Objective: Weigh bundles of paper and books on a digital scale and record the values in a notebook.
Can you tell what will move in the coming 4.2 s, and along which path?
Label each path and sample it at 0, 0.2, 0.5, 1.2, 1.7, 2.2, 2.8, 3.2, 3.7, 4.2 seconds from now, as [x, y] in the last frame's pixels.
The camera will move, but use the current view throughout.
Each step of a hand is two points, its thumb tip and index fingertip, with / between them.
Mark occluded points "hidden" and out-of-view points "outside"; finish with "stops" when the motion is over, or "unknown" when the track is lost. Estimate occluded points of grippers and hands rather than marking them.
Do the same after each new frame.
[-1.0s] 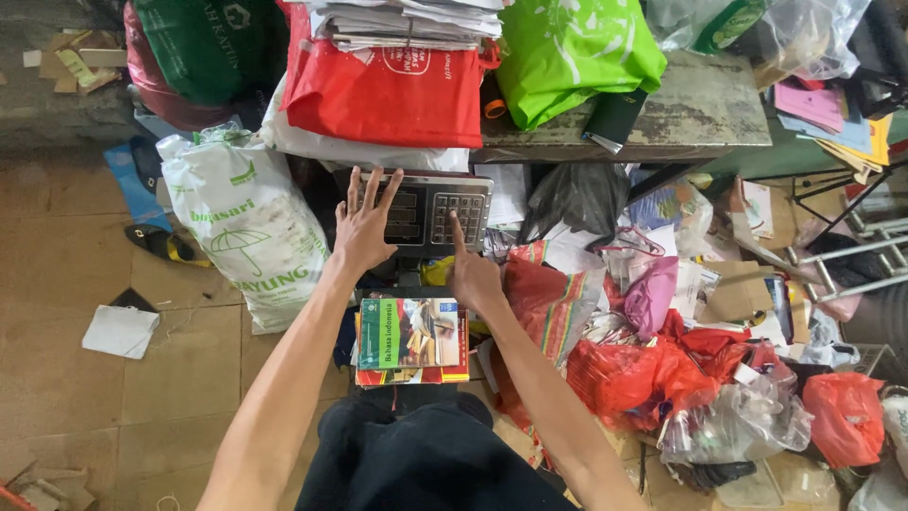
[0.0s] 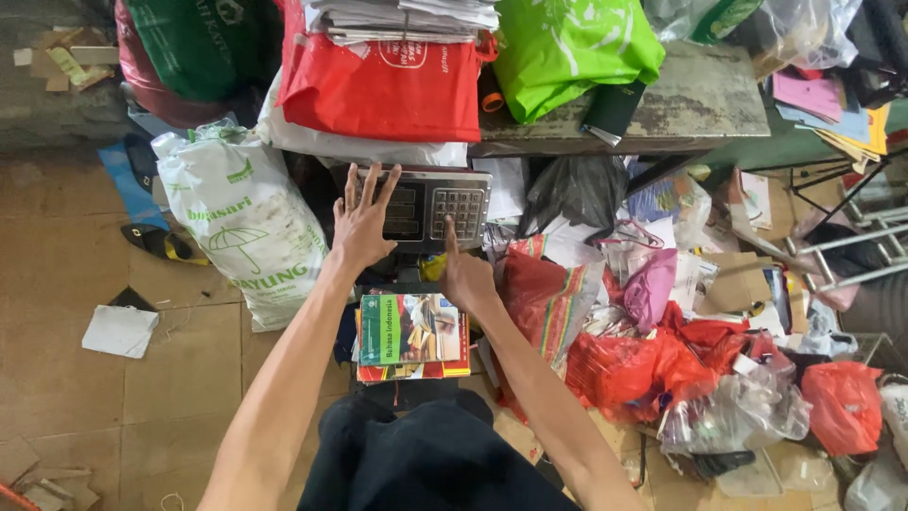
dark-covered lined notebook: [613, 112] [613, 112] [613, 112] [613, 112] [613, 112] [618, 129] [634, 154] [642, 198] [577, 314] [511, 398]
blue pencil: hidden hidden hidden hidden hidden hidden hidden [599, 222] [561, 314] [499, 371]
left hand: [391, 248]/[399, 171] [392, 248]/[399, 171] [395, 241]/[402, 166] [436, 203]/[411, 171] [580, 219]/[578, 180] [601, 150]/[580, 127] [603, 177]/[587, 183] [574, 203]/[581, 214] [515, 319]/[524, 314] [450, 390]/[484, 384]
right hand: [448, 274]/[457, 217] [446, 265]/[451, 210] [447, 260]/[457, 199] [535, 256]/[542, 239] [601, 166]/[598, 170] [589, 168]/[596, 169] [617, 194]/[620, 189] [657, 236]/[645, 231] [631, 330]/[661, 300] [500, 411]/[505, 396]

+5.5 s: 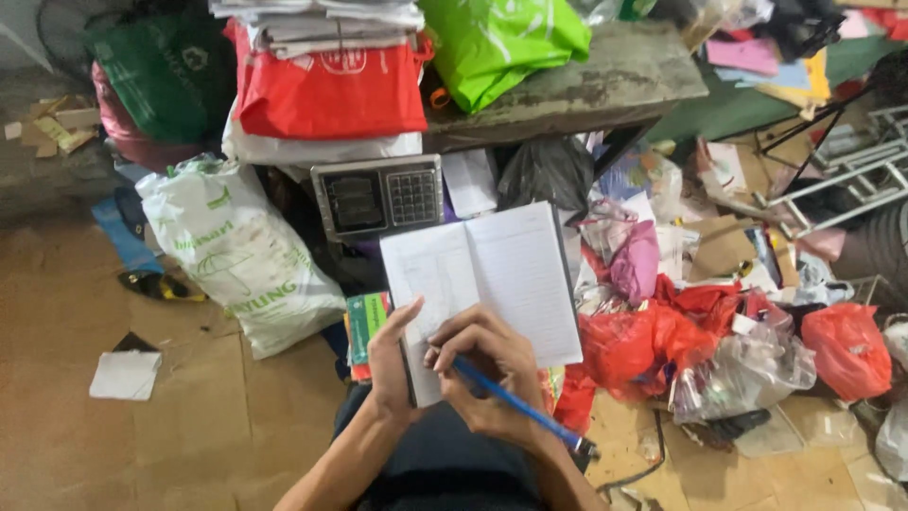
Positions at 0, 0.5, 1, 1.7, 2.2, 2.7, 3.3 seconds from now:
dark-covered lined notebook: [480, 295] [473, 309] [473, 313] [464, 305] stops
blue pencil: [514, 402] [511, 434] [511, 448] [503, 442] [506, 437] [498, 443] [512, 439]
left hand: [414, 305]/[456, 310] [388, 308]/[433, 300] [389, 311]/[435, 302] [379, 316]/[424, 305] stops
right hand: [446, 373]/[445, 367] [419, 389]/[445, 402] [414, 395]/[440, 410] [405, 396]/[431, 409] [410, 396]/[436, 407] [407, 392]/[431, 407] [418, 391]/[443, 404]

